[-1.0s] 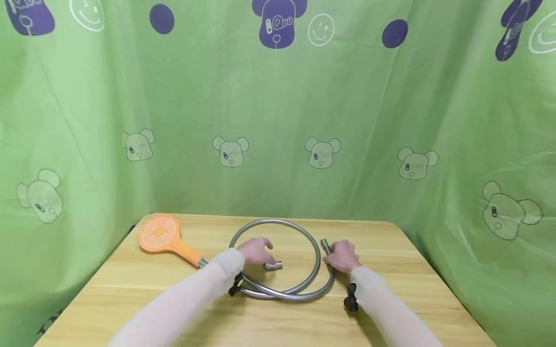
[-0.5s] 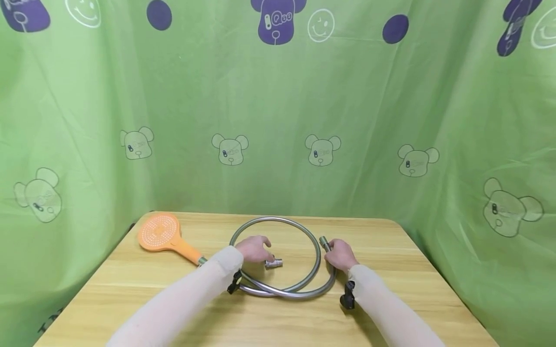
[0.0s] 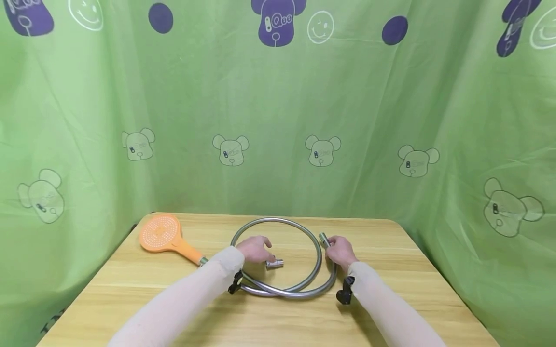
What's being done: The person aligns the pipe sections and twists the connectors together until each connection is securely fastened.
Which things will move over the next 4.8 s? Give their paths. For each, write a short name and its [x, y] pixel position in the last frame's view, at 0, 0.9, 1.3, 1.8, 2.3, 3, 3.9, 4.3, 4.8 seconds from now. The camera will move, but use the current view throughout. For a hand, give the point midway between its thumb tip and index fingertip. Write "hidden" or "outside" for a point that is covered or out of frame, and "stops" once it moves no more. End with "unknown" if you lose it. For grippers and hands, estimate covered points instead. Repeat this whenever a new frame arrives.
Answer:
small chrome pipe connector: [275, 264] [275, 264] [275, 264] [277, 263] [278, 261] [277, 257] [272, 242] [271, 237] [270, 234]
left hand: [287, 252] [287, 256] [289, 261] [289, 264] [289, 261] [290, 256] [285, 241] [283, 236] [284, 233]
right hand: [341, 248] [337, 241] [336, 242] [335, 242] [332, 241] [330, 240] [316, 235] [309, 233] [302, 234]

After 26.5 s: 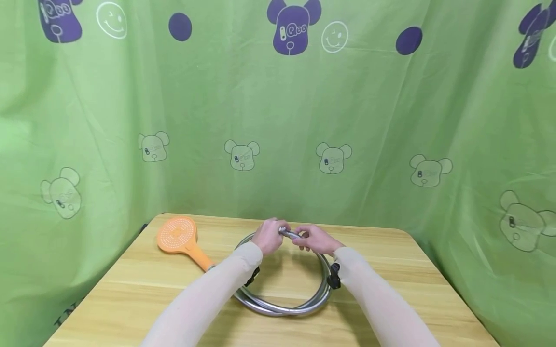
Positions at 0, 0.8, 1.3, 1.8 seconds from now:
small chrome pipe connector: [283, 230] [304, 227] [316, 231] [320, 236]
right hand: [306, 240] [324, 239] [334, 243] [337, 247]

